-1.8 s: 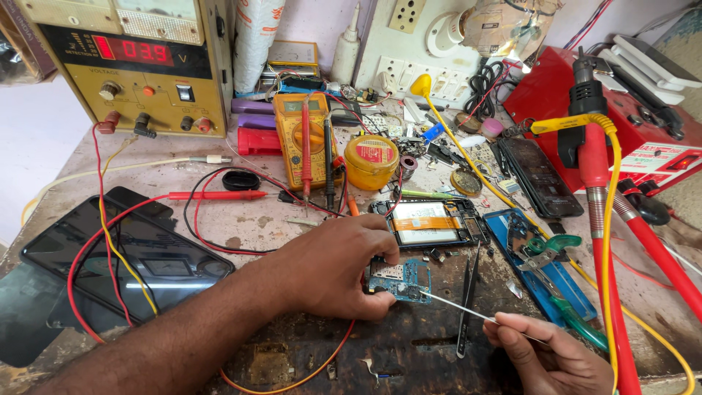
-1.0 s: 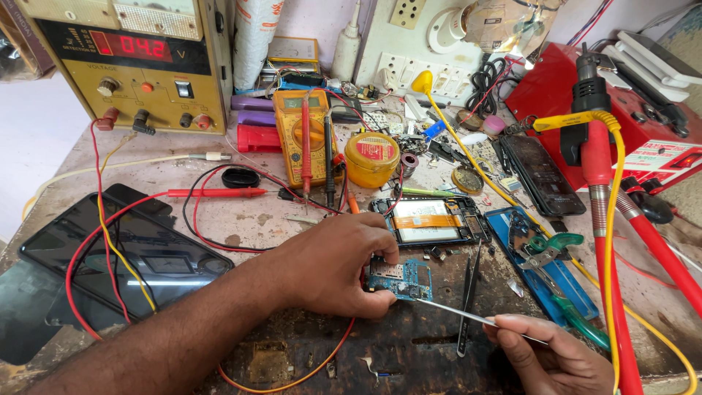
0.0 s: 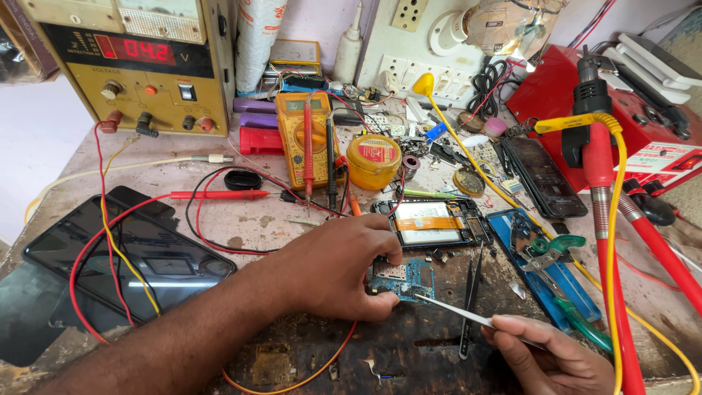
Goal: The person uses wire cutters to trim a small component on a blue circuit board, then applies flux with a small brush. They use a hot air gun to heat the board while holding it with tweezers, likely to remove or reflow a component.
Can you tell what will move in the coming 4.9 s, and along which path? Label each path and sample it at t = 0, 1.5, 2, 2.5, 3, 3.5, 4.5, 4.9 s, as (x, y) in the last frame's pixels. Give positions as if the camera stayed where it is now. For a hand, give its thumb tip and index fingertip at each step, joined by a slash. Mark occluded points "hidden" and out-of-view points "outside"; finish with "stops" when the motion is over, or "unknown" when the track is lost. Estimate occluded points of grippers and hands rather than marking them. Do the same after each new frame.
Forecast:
small blue circuit board: (405, 280) (406, 279) (406, 272) (405, 270) (416, 277) (420, 274) (413, 273) (413, 281)
thin flat metal tool: (478, 318) (473, 315) (496, 291) (474, 319) (504, 314) stops
red hot air gun handpiece: (595, 136) (595, 136) (595, 136) (595, 136) (595, 136) (595, 136) outside outside
left hand: (390, 307)/(385, 268) (392, 307)/(387, 267) (396, 298)/(383, 261) (396, 295)/(382, 259) (405, 301)/(390, 265) (406, 298)/(393, 262) (404, 296)/(392, 261) (403, 305)/(392, 267)
right hand: (503, 338)/(505, 320) (496, 338)/(497, 321) (520, 318)/(523, 302) (495, 341)/(503, 327) (501, 319)/(517, 320) outside outside outside

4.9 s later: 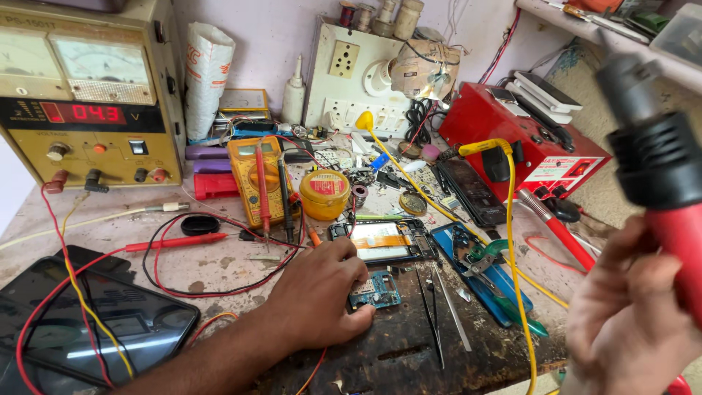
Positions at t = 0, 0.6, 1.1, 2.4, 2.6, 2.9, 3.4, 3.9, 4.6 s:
small blue circuit board: (375, 292) (380, 301) (384, 310) (384, 310) (384, 310) (384, 310) (384, 331) stops
black tweezers: (432, 318) (432, 318) hidden hidden (402, 249) (391, 256) (378, 290) (421, 267) (396, 248)
red hot air gun handpiece: (671, 197) (614, 288) (634, 296) (501, 231) (508, 234) (510, 237) (535, 239) (543, 237) (537, 239)
left hand: (369, 315)/(356, 283) (418, 338)/(432, 328) (401, 239)/(406, 241) (389, 283)/(388, 256) (389, 271)/(385, 263) (392, 286)/(371, 275) (383, 314)/(363, 305) (420, 290)/(413, 280) (390, 271)/(387, 256)
right hand: (624, 293)/(620, 260) (591, 319)/(623, 285) (635, 318)/(657, 270) (565, 229)/(536, 171) (572, 230)/(540, 173) (578, 231)/(541, 175) (603, 239)/(557, 185) (610, 236)/(567, 183) (605, 235)/(564, 183)

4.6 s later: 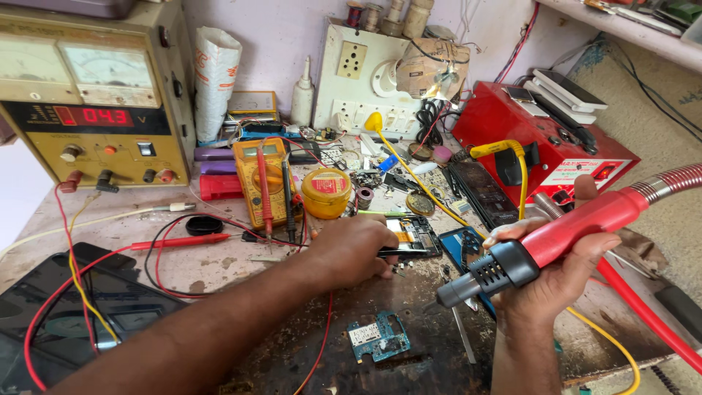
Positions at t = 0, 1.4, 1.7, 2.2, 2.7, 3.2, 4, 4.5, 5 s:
black tweezers: (397, 252) (379, 206) (402, 208) (673, 200) (589, 192) (584, 214) (598, 216) hidden hidden
red hot air gun handpiece: (542, 248) (539, 319) (562, 333) (531, 319) (620, 381) (663, 379) (666, 382) (643, 380) (648, 382)
left hand: (391, 276)/(389, 261) (373, 187)/(407, 189) (399, 183)/(426, 188) (621, 214)/(650, 198) (567, 200)/(563, 192) (564, 220)/(583, 207) (571, 221)/(581, 216) (590, 217)/(610, 189) (589, 219)/(608, 184)
right hand: (617, 246)/(575, 188) (571, 342)/(599, 289) (599, 366)/(614, 312) (528, 332)/(551, 315) (604, 389)/(649, 393) (644, 386)/(680, 390) (649, 392)/outside outside outside

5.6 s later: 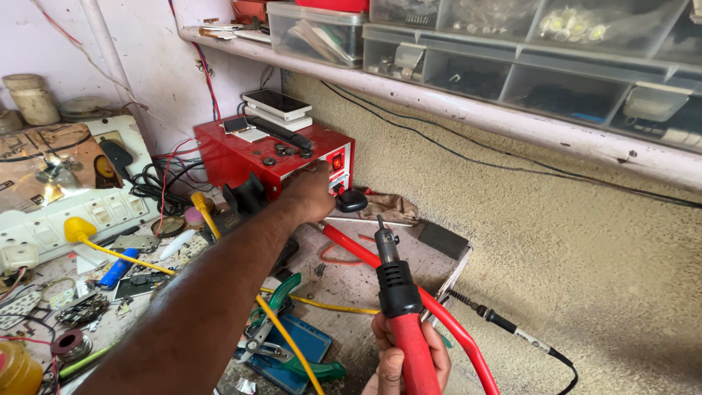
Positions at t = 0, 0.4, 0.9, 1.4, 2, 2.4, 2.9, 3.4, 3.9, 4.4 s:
black tweezers: hidden hidden (341, 187) (346, 193) (308, 216) (179, 312) (103, 386) outside outside outside
red hot air gun handpiece: (407, 328) (408, 325) (405, 325) (405, 326) (408, 341) outside outside outside outside outside
left hand: (325, 198)/(322, 171) (314, 203)/(312, 176) (329, 207)/(328, 159) (332, 208)/(334, 162) (311, 192)/(328, 197) (143, 297)/(187, 269) (45, 369)/(96, 361) outside/(64, 380) outside/(58, 394) outside/(44, 394)
right hand: (396, 353)/(426, 330) (397, 347)/(425, 325) (395, 348)/(422, 326) (394, 347)/(422, 326) (438, 370)/(427, 327) outside/(389, 365) outside/(342, 383) outside/(307, 391) outside/(253, 362) outside/(242, 349)

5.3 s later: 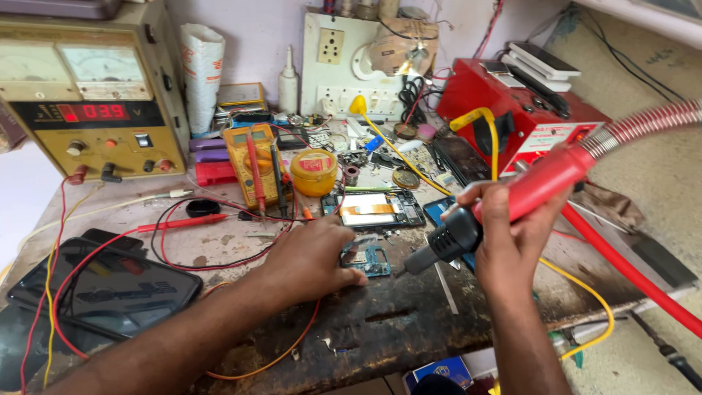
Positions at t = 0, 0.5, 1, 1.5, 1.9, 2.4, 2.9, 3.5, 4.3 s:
black tweezers: (353, 244) (347, 163) (349, 185) (349, 181) (352, 185) (356, 190) (362, 207) stops
red hot air gun handpiece: (499, 208) (434, 152) (437, 173) (455, 176) (455, 175) (453, 176) (442, 175) (430, 165) (426, 169)
left hand: (364, 284)/(347, 248) (350, 174)/(364, 170) (353, 186)/(356, 179) (354, 186)/(352, 173) (361, 193)/(358, 178) (364, 200)/(365, 188) (371, 221)/(369, 212) (369, 220)/(367, 211) (368, 217)/(364, 207)
right hand: (497, 187)/(552, 155) (432, 141)/(473, 98) (443, 162)/(487, 125) (464, 165)/(506, 132) (465, 166)/(502, 128) (462, 169)/(490, 125) (450, 169)/(478, 130) (433, 166)/(472, 117) (430, 166)/(468, 124)

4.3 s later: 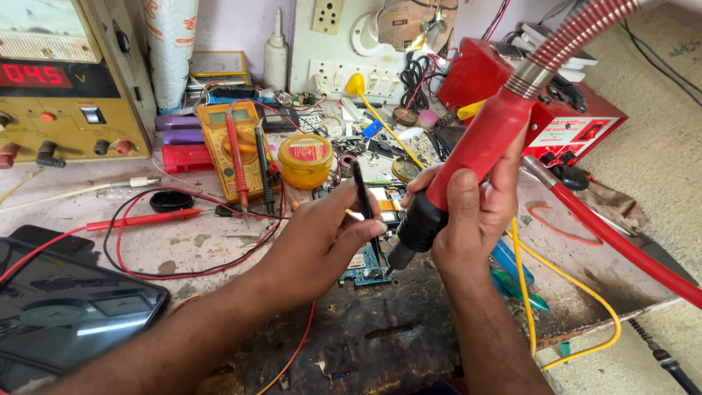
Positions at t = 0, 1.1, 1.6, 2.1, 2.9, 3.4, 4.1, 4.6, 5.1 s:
black tweezers: (366, 212) (355, 223) stops
red hot air gun handpiece: (455, 173) (459, 175) (445, 179) (441, 179) (447, 177) (453, 175) (452, 174) (451, 173) (443, 177)
left hand: (377, 227)/(370, 214) (364, 232)/(356, 225) stops
right hand: (465, 172)/(510, 119) (467, 167)/(514, 122) (449, 172)/(492, 122) (444, 175)/(487, 123) (450, 173)/(499, 125) (456, 169)/(507, 125) (451, 165)/(507, 121) (451, 166)/(500, 119) (444, 171)/(487, 121)

